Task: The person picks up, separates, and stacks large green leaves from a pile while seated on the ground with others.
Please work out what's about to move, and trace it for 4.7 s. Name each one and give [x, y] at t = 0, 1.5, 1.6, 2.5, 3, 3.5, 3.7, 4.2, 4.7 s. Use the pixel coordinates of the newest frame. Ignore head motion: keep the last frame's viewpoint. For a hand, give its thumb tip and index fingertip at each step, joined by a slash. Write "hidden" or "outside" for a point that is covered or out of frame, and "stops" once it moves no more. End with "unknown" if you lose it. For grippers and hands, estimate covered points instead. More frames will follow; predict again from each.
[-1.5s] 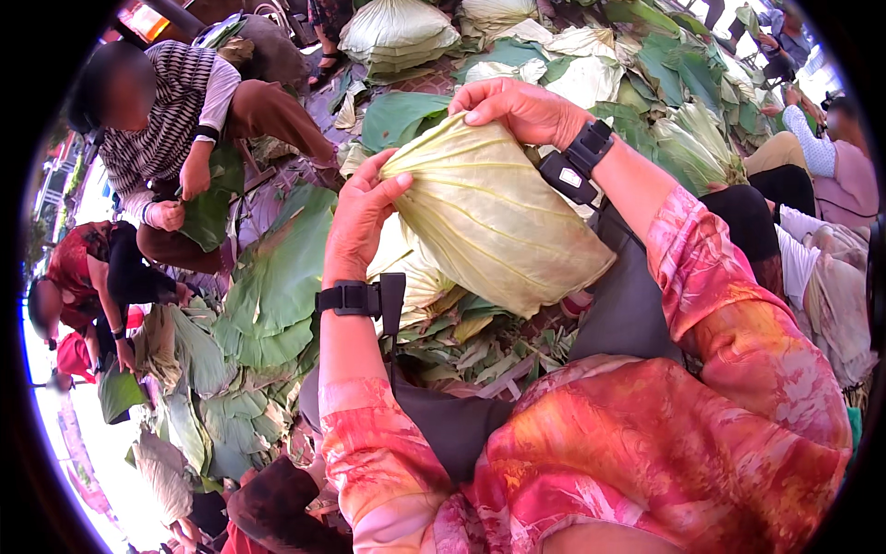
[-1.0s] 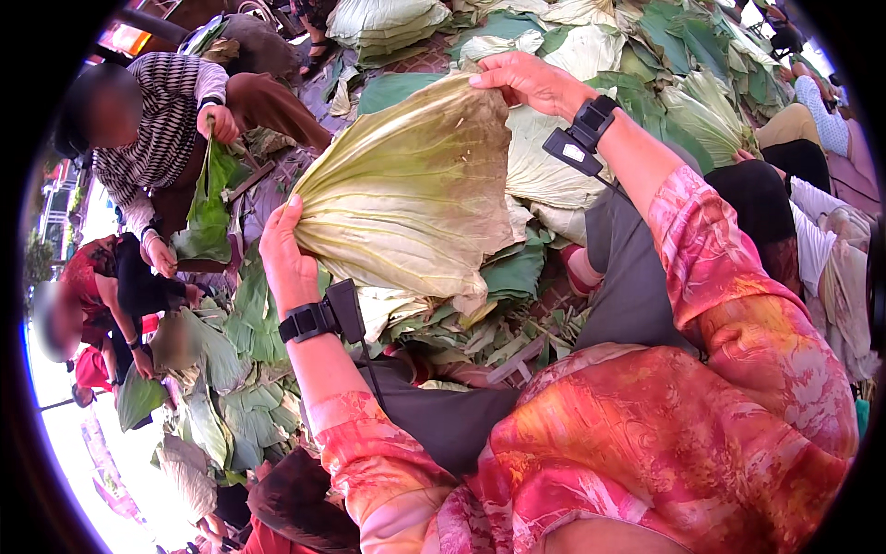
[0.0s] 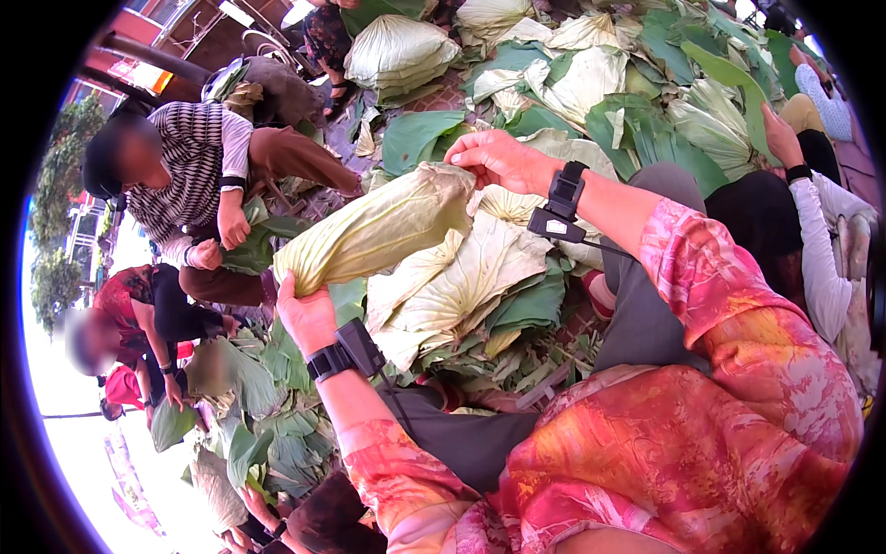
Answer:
large lotus leaf, green with pale underside: [381, 226] [368, 144] [382, 154] [413, 219] [434, 257] [437, 290] [437, 284] [444, 289] [438, 283]
left hand: [287, 270]/[288, 259] [280, 266]/[285, 247] [301, 253]/[315, 238] [404, 276]/[387, 235] [396, 249]/[417, 252] [358, 262]/[354, 243] [349, 258]/[341, 241] [342, 263]/[339, 246] [353, 220]/[351, 207]
right hand: [455, 158]/[451, 160] [446, 178]/[422, 138] [445, 139]/[421, 144] [441, 201]/[423, 166] [466, 274]/[458, 265] [489, 356]/[456, 347] [475, 353]/[458, 331] [391, 225]/[387, 215] [387, 180]/[373, 146]

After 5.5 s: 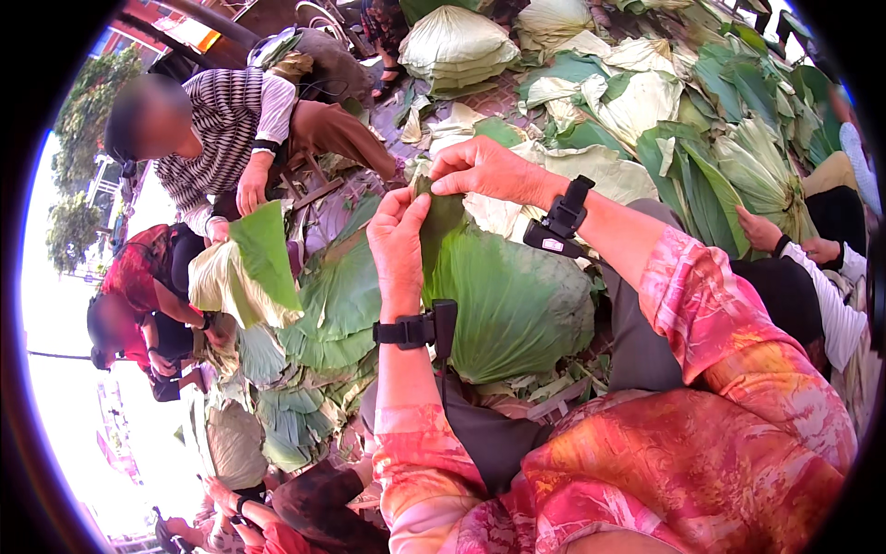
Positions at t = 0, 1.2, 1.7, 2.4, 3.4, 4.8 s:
left hand: [422, 195]/[422, 190] [434, 201]/[433, 194] [422, 197]/[432, 201] [428, 197]/[435, 195] [434, 200]/[434, 196] [442, 209]/[440, 203]

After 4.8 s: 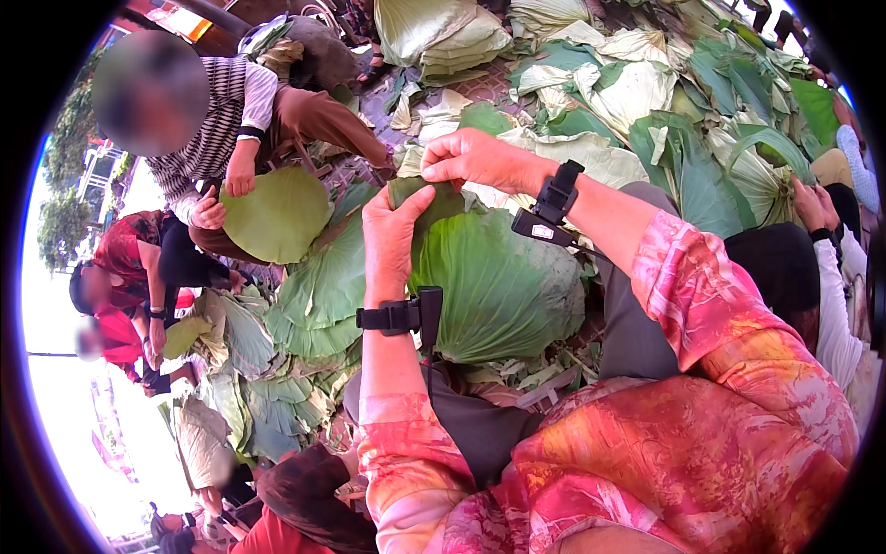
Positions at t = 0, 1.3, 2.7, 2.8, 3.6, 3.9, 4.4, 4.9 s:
right hand: [426, 175]/[428, 180] [425, 198]/[411, 191] [425, 177]/[427, 183] [429, 179]/[429, 183] [425, 156]/[423, 169] [433, 179]/[427, 187] [445, 169]/[439, 166] [443, 186]/[436, 181]

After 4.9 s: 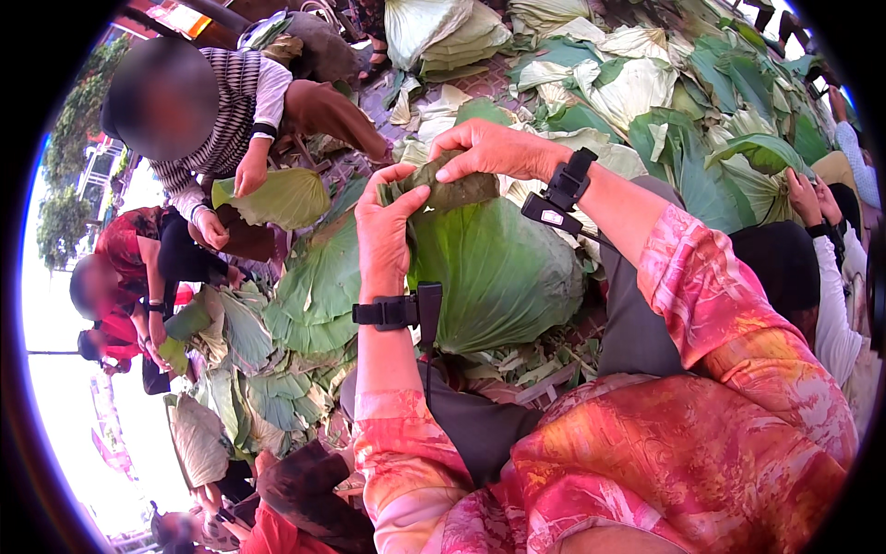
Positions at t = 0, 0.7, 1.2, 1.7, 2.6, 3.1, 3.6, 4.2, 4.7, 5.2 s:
left hand: [424, 187]/[409, 171] [424, 183]/[416, 176] [434, 188]/[417, 178] [433, 188]/[427, 181] [432, 191]/[430, 190] [421, 186]/[420, 185] [436, 190]/[430, 187] [436, 187]/[437, 186] [430, 181]/[428, 179] [437, 186]/[435, 188]
right hand: [441, 180]/[434, 175] [436, 172]/[435, 172] [435, 185]/[433, 181] [428, 175]/[434, 181] [427, 181]/[440, 186] [432, 166]/[434, 172] [433, 159]/[438, 166] [431, 178]/[435, 181] [441, 170]/[437, 166] [430, 175]/[436, 176]

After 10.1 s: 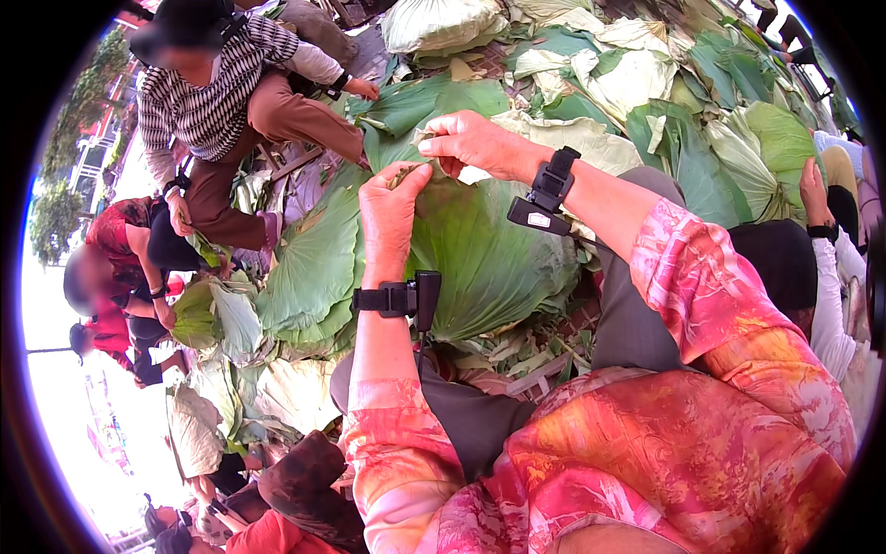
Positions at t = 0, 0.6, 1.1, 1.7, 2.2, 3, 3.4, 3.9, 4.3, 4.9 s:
large lotus leaf, green with pale underside: [483, 255] [480, 259] [477, 256] [480, 251] [479, 285] [477, 258] [486, 248] [482, 257] [480, 263] [470, 256]
left hand: [427, 169]/[429, 170] [430, 179]/[428, 173] [385, 168]/[391, 166] [444, 200]/[436, 187] [386, 201]/[386, 187] [429, 184]/[418, 184] [454, 178]/[450, 176] [453, 167]/[451, 162] [450, 174]/[446, 172] [420, 156]/[422, 161]
right hand: [421, 147]/[431, 158] [428, 138]/[437, 140] [454, 198]/[470, 189] [472, 198]/[461, 188] [453, 190]/[438, 216] [462, 178]/[456, 177] [464, 156]/[451, 149] [459, 159]/[456, 161] [454, 176]/[455, 176] [454, 183]/[465, 186]

